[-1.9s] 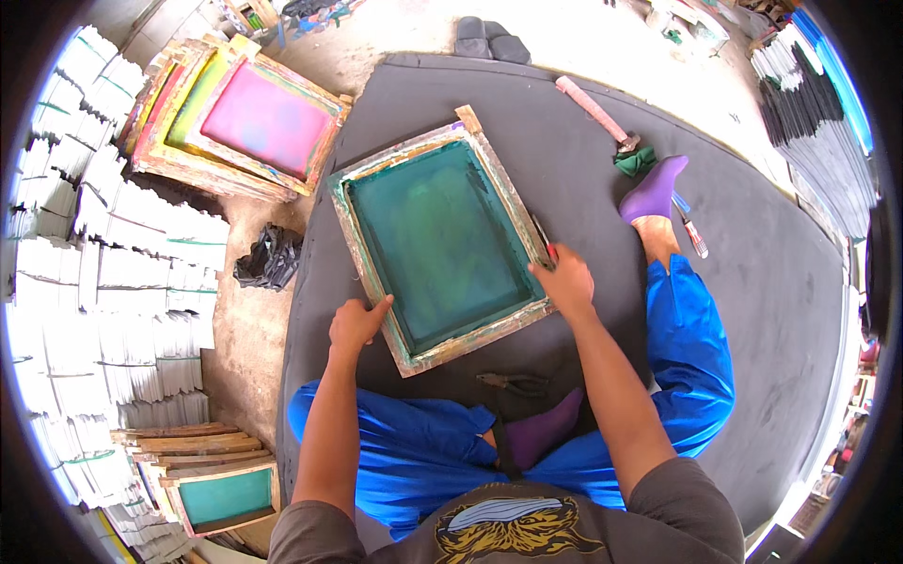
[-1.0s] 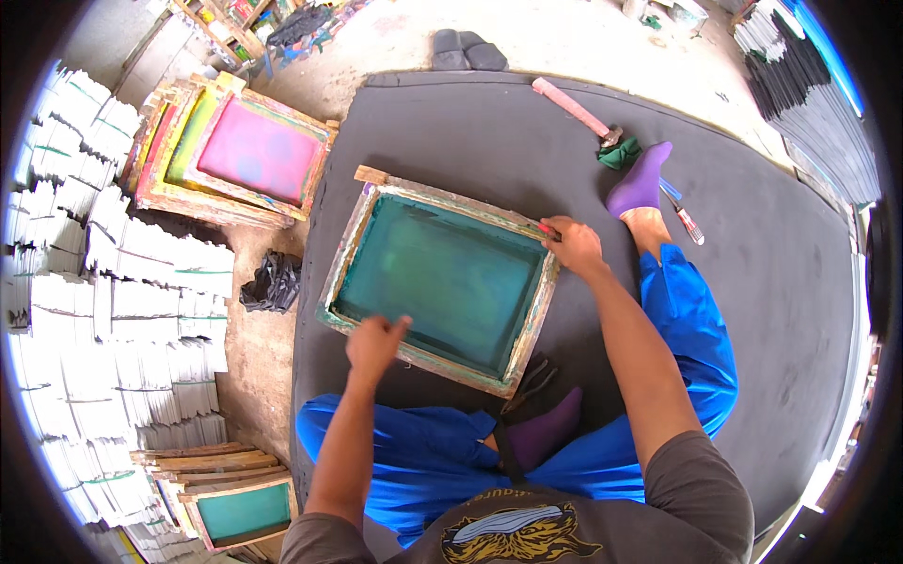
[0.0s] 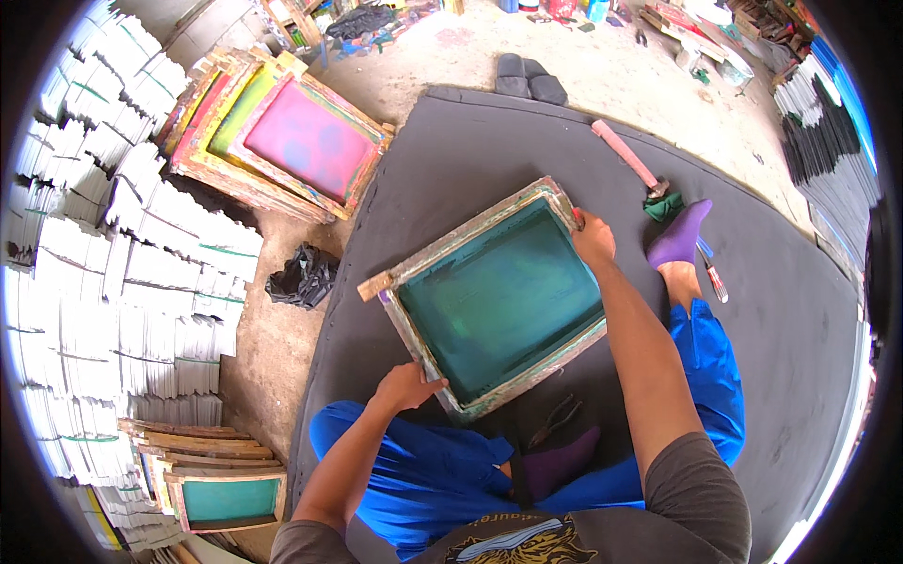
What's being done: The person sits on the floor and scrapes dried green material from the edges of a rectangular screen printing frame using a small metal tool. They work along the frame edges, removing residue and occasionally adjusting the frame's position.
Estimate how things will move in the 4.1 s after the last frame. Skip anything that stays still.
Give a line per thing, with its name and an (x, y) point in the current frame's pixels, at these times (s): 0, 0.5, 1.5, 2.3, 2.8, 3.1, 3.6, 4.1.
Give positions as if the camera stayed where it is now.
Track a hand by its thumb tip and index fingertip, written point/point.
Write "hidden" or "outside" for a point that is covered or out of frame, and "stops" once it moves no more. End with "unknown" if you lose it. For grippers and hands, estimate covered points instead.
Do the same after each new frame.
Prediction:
wooden screen printing frame with green mesh: (497, 299) (500, 300) (509, 310) (515, 310) (506, 315) (502, 315) (505, 304) (505, 306)
small red-handled metal scraping tool: (577, 217) (602, 308) (601, 289) (609, 298) (576, 283) (485, 328) (443, 372) (440, 365)
left hand: (442, 390)/(420, 393) (410, 290)/(403, 261) (437, 324)/(421, 335) (439, 303)/(434, 307) (439, 311)/(433, 312) (435, 314)/(427, 314) (406, 353)/(401, 360) (413, 356)/(404, 360)
right hand: (576, 228)/(579, 211) (589, 315)/(613, 299) (586, 300)/(601, 285) (596, 301)/(612, 289) (566, 293)/(582, 281) (483, 344)/(489, 330) (445, 380)/(438, 363) (447, 379)/(439, 363)

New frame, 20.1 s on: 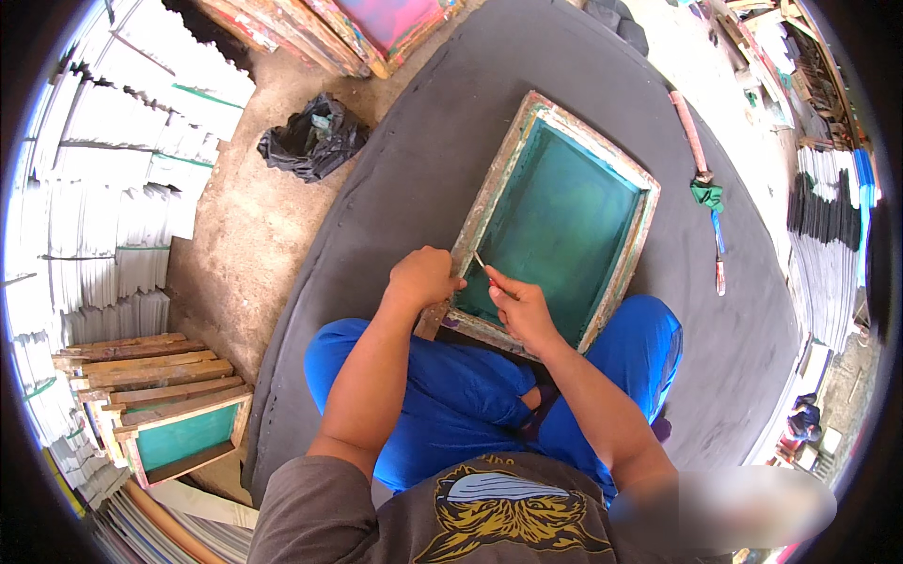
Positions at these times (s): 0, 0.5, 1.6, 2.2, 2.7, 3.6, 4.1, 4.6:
small red-handled metal scraping tool: (491, 276) (489, 275) (496, 278) (494, 259) (488, 260) (491, 263) (500, 274) (493, 255)
right hand: (490, 292)/(484, 268) (493, 288)/(486, 266) (502, 277)/(488, 265) (506, 279)/(496, 260) (501, 282)/(494, 262) (496, 281)/(489, 259) (503, 268)/(488, 260) (504, 277)/(496, 258)

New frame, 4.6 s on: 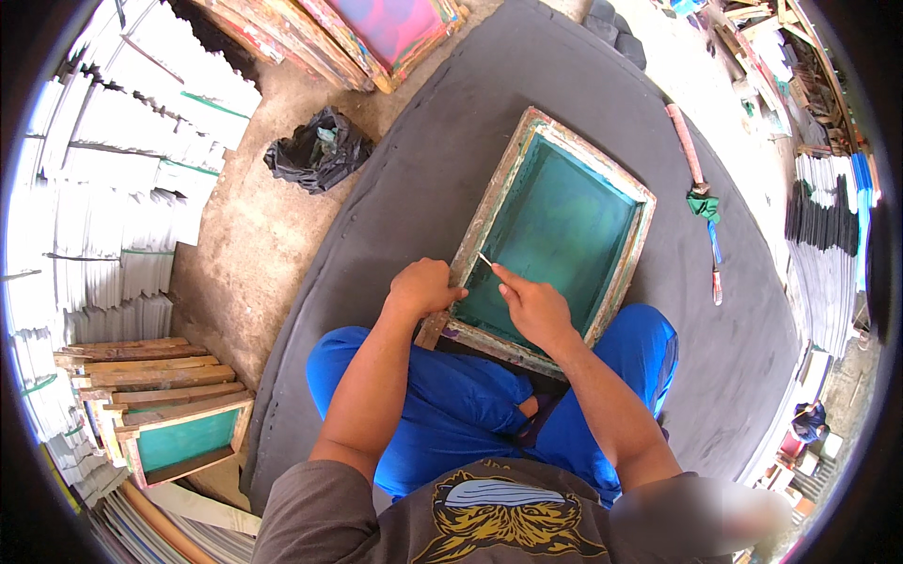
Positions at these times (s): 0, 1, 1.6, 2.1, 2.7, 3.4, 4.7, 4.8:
small red-handled metal scraping tool: (494, 266) (478, 228) (492, 268) (494, 276) stops
right hand: (504, 288)/(497, 269) (487, 248)/(481, 228) (503, 292)/(495, 270) (500, 286)/(492, 270) (502, 283)/(491, 266) (503, 294)/(495, 272) stops

